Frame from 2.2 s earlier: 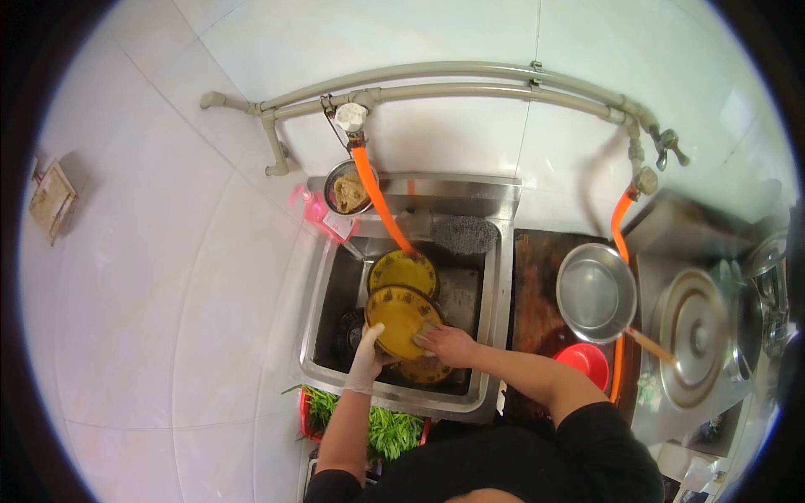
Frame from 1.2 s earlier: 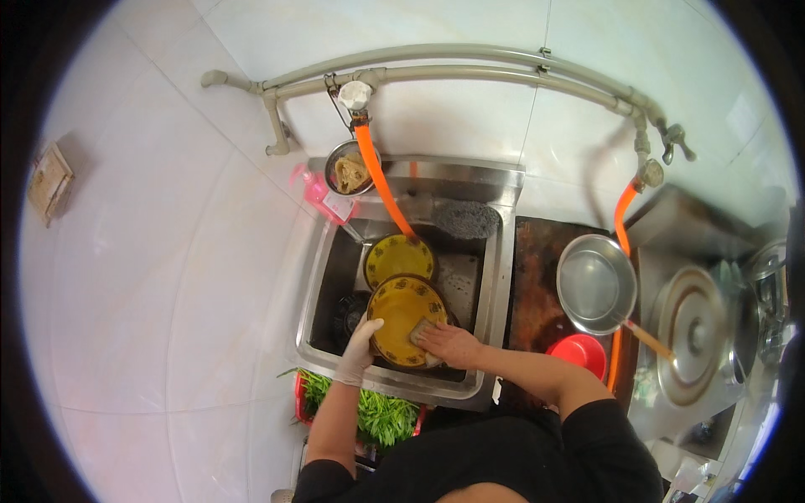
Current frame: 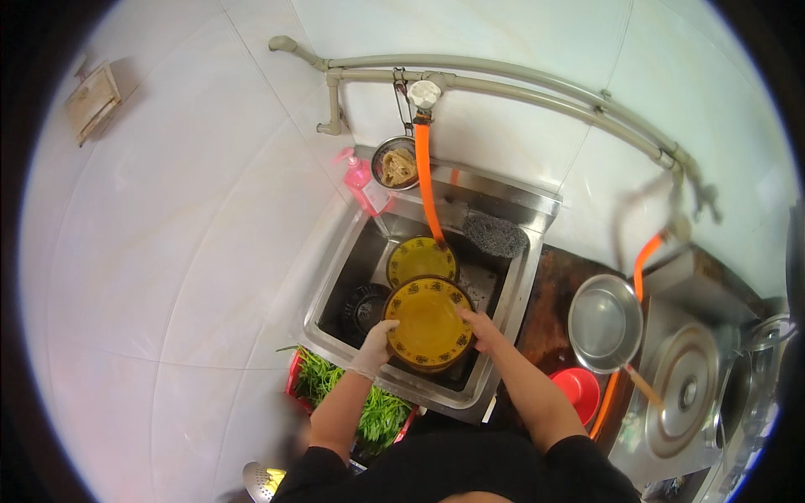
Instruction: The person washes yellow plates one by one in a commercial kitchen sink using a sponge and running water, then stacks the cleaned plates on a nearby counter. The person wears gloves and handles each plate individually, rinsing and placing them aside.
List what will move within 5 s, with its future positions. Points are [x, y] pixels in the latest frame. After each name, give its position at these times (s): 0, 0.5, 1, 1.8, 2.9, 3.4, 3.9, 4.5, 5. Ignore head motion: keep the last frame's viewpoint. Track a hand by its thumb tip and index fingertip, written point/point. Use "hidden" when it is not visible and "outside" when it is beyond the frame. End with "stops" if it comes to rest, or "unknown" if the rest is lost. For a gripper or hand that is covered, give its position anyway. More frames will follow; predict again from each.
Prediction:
yellow patterned bowl: [428, 323] [439, 311] [411, 287] [411, 285] [420, 262] stops
yellow patterned bowl: [431, 348] [431, 348] [431, 348] [431, 348] [437, 339] [434, 312] [398, 301] [418, 307] [418, 300]
grey dishwashing sponge cloth: [463, 311] [424, 323] [449, 315] [436, 311] [471, 355] [435, 314] [432, 312] [441, 325] [438, 319]
left hand: [395, 316]/[407, 314] [415, 309]/[428, 303] [417, 302]/[417, 286] [401, 289]/[408, 276] [409, 335]/[407, 332] [405, 331]/[396, 313] [403, 303]/[376, 292] [422, 309]/[404, 291] [416, 306]/[397, 292]
right hand: [461, 310]/[458, 309] [430, 341]/[420, 322] [452, 306]/[450, 293] [445, 320]/[441, 313] [470, 345]/[465, 351] [437, 332]/[434, 314] [435, 325]/[428, 311] [450, 338]/[435, 326] [447, 344]/[425, 331]

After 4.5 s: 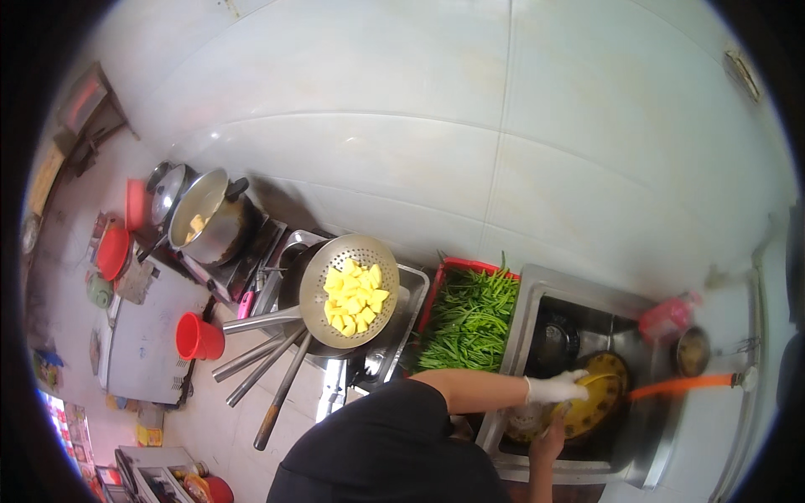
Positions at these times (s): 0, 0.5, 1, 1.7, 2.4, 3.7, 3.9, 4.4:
yellow patterned bowl: [587, 402] [595, 397] [607, 417] [605, 417] [568, 409] [589, 406] [593, 399] [617, 387]
grey dishwashing sponge cloth: [557, 416] [565, 415] [551, 410] [554, 406] [559, 434] [584, 418] [571, 422] [545, 422]
left hand: [586, 406]/[590, 380] [587, 399]/[588, 372] [584, 391]/[595, 370] [583, 399]/[599, 377] [566, 375]/[566, 383] [575, 403]/[583, 398] [581, 384]/[594, 383] [616, 375]/[622, 377]
right hand: [545, 427]/[555, 411] [542, 427]/[555, 406] [546, 419]/[559, 405] [545, 414]/[567, 397] [565, 430]/[556, 428] [577, 413]/[590, 411] [569, 420]/[580, 413] [550, 425]/[553, 420]

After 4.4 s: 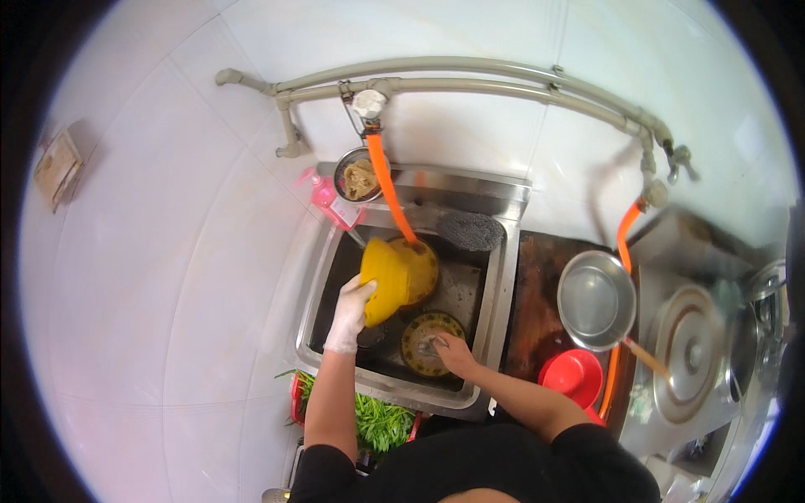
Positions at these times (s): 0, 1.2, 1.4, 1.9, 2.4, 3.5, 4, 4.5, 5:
yellow patterned bowl: [389, 280] [391, 275] [398, 271] stops
yellow patterned bowl: [431, 343] [431, 343] [431, 343] [436, 344] [425, 331] [401, 309] [418, 310] [411, 328] [411, 312]
grey dishwashing sponge cloth: [431, 346] [454, 344] [455, 348] [466, 359] [459, 346] [420, 326] [401, 348] [430, 341] [413, 352]
left hand: [375, 284]/[381, 271] [406, 293]/[404, 290] [401, 301]/[398, 292] [417, 342]/[418, 346] [403, 348]/[399, 328] [391, 326]/[385, 307] [391, 328]/[383, 307] [397, 330]/[404, 317] [395, 330]/[375, 307]
right hand: [434, 343]/[433, 334] [453, 337]/[459, 336] [457, 340]/[459, 341] [472, 347]/[470, 351] [458, 337]/[458, 334] [431, 355]/[411, 336] [417, 356]/[400, 336] [422, 364]/[402, 353] [425, 364]/[411, 345]

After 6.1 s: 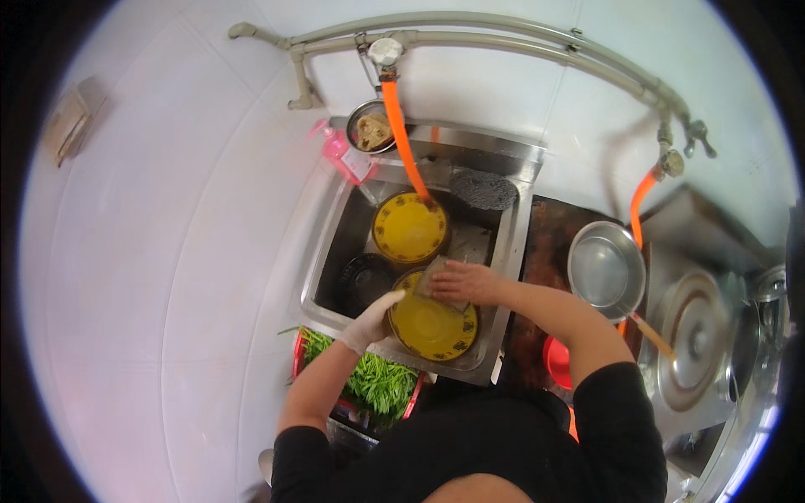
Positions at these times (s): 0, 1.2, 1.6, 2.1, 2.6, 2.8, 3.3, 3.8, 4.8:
yellow patterned bowl: [433, 314] [431, 296] [397, 272] [393, 287] [383, 258] [392, 232] [406, 222] stops
grey dishwashing sponge cloth: [440, 282] [421, 262] [442, 275] [427, 284] [452, 293] [482, 275] [477, 271] [436, 292] [369, 301]
left hand: [395, 290]/[413, 291] [423, 293]/[427, 275] [395, 283]/[390, 262] [379, 298]/[380, 278] [368, 262]/[373, 247] [400, 243]/[403, 235] [416, 263]/[420, 236] [408, 299]/[403, 289] [361, 300]/[359, 291]
right hand: [461, 293]/[433, 295] [423, 284]/[415, 261] [434, 287]/[432, 270] [428, 294]/[425, 276] [452, 291]/[450, 288] [480, 278]/[481, 276] [477, 286]/[474, 276] [440, 278]/[440, 282] [416, 191]/[421, 178]

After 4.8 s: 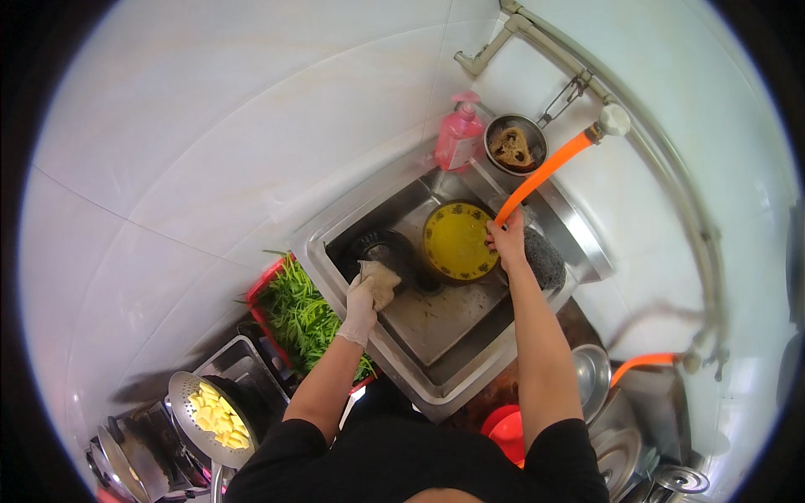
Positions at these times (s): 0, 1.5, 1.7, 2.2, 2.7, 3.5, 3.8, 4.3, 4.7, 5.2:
orange faucet hose: [538, 175] [539, 231] [534, 232] [511, 223] [502, 202] [500, 175] [516, 192] [516, 202] [534, 183] [534, 183]
left hand: [371, 276]/[374, 266] [485, 407]/[495, 384] [480, 405]/[489, 379] [418, 356]/[383, 329] [377, 311]/[344, 286] [403, 253]/[406, 245] [432, 272]/[445, 275] [458, 282]/[467, 290] [455, 293]/[455, 303] [446, 277]/[461, 277]
right hand: [494, 220]/[504, 211] [512, 286]/[513, 285] [496, 285]/[497, 286] [455, 262]/[452, 265] [435, 234]/[431, 237] [427, 196]/[424, 198] [447, 260]/[445, 265] [454, 284]/[464, 287] [449, 285]/[448, 292] [448, 288]/[458, 282]

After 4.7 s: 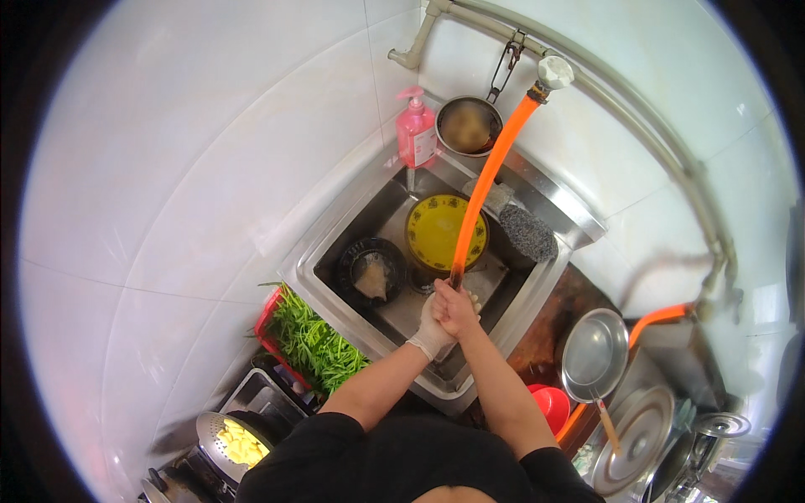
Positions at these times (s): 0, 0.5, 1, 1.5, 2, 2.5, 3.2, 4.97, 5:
grey dishwashing sponge cloth: [371, 278] [371, 278] [374, 275] [372, 265] [457, 273] [440, 232] [451, 243] [427, 254] [437, 251]
left hand: [448, 286]/[450, 296] [436, 272]/[450, 269] [380, 297]/[376, 282] [363, 250]/[363, 253] [458, 294]/[462, 283] [414, 239]/[406, 225] [413, 243]/[410, 224] [413, 267]/[414, 258] [414, 270]/[413, 261]
right hand: [438, 280]/[439, 287] [439, 282]/[449, 274] [440, 322]/[443, 311] [433, 334]/[433, 324] [470, 270]/[458, 260] [428, 265]/[432, 246] [456, 261]/[453, 243] [429, 264]/[423, 244] [432, 265]/[425, 245]

